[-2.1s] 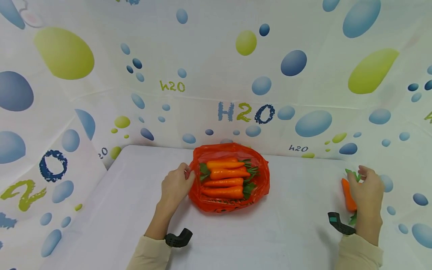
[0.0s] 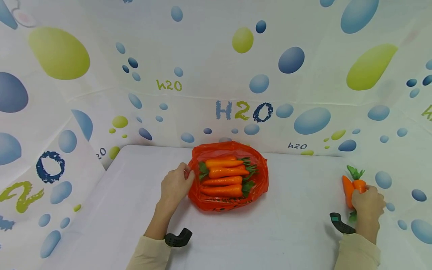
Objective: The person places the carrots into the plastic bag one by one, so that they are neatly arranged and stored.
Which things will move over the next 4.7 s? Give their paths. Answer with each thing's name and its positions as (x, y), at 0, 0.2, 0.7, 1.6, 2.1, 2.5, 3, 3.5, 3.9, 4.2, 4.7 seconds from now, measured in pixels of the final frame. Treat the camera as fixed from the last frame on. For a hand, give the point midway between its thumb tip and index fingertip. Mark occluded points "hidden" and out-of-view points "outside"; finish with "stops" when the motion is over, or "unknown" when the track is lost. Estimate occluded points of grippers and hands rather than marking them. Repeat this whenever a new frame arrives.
orange carrot with green leaves: (361, 187) (362, 188) (362, 187) (363, 186) (363, 182) (360, 177) (354, 172) (349, 167) (343, 164) (336, 161) (325, 158)

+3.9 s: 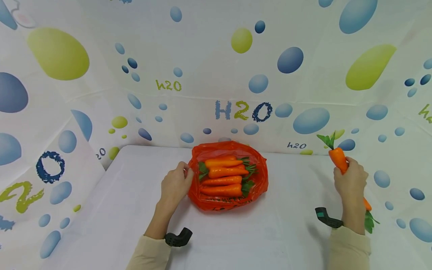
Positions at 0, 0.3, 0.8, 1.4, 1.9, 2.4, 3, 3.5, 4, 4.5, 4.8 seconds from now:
orange carrot with green leaves: (342, 163) (334, 160) (324, 157) (314, 152) (302, 151) (288, 152) (267, 156) (248, 163) (233, 172) (226, 179) (225, 181)
right hand: (337, 163) (330, 160) (321, 157) (310, 152) (298, 152) (285, 153) (263, 157) (245, 164) (231, 173) (223, 180) (221, 181)

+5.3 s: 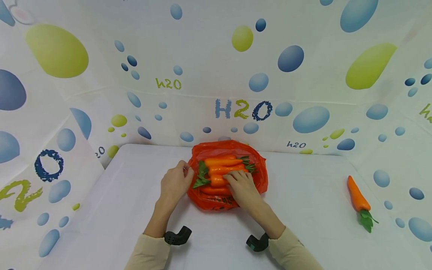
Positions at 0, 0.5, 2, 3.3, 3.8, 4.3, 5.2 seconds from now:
right hand: (220, 182) (219, 181) (235, 167) (272, 153) (288, 151) (304, 150) (326, 152)

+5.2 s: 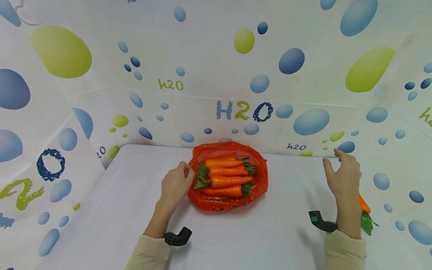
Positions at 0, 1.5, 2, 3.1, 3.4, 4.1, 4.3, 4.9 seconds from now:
orange carrot with green leaves: (362, 202) (362, 202) (362, 202) (356, 190) (357, 191) (357, 192) (356, 191) (354, 186)
right hand: (326, 154) (343, 169) (345, 177) (348, 195) (351, 199) (351, 199) (351, 198) (350, 192)

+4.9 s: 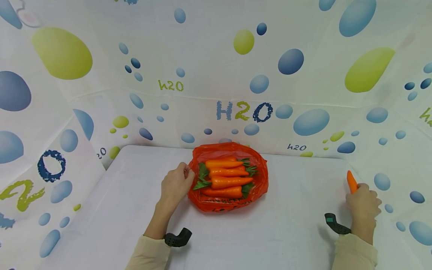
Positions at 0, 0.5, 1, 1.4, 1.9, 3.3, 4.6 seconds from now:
orange carrot with green leaves: (354, 187) (350, 180) (347, 175) (344, 172) (336, 166) (314, 159) (307, 158)
right hand: (350, 192) (348, 185) (345, 180) (342, 177) (334, 173) (311, 164) (305, 162)

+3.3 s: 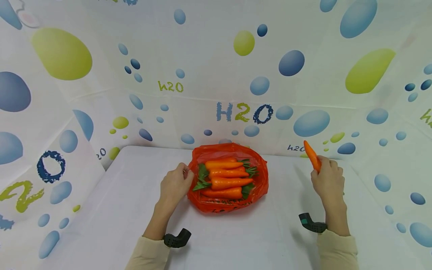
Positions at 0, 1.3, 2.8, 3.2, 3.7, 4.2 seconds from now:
orange carrot with green leaves: (315, 160) (308, 159) (241, 165) (230, 166) (223, 168) (223, 173)
right hand: (312, 165) (305, 164) (243, 169) (234, 167) (225, 170) (226, 172)

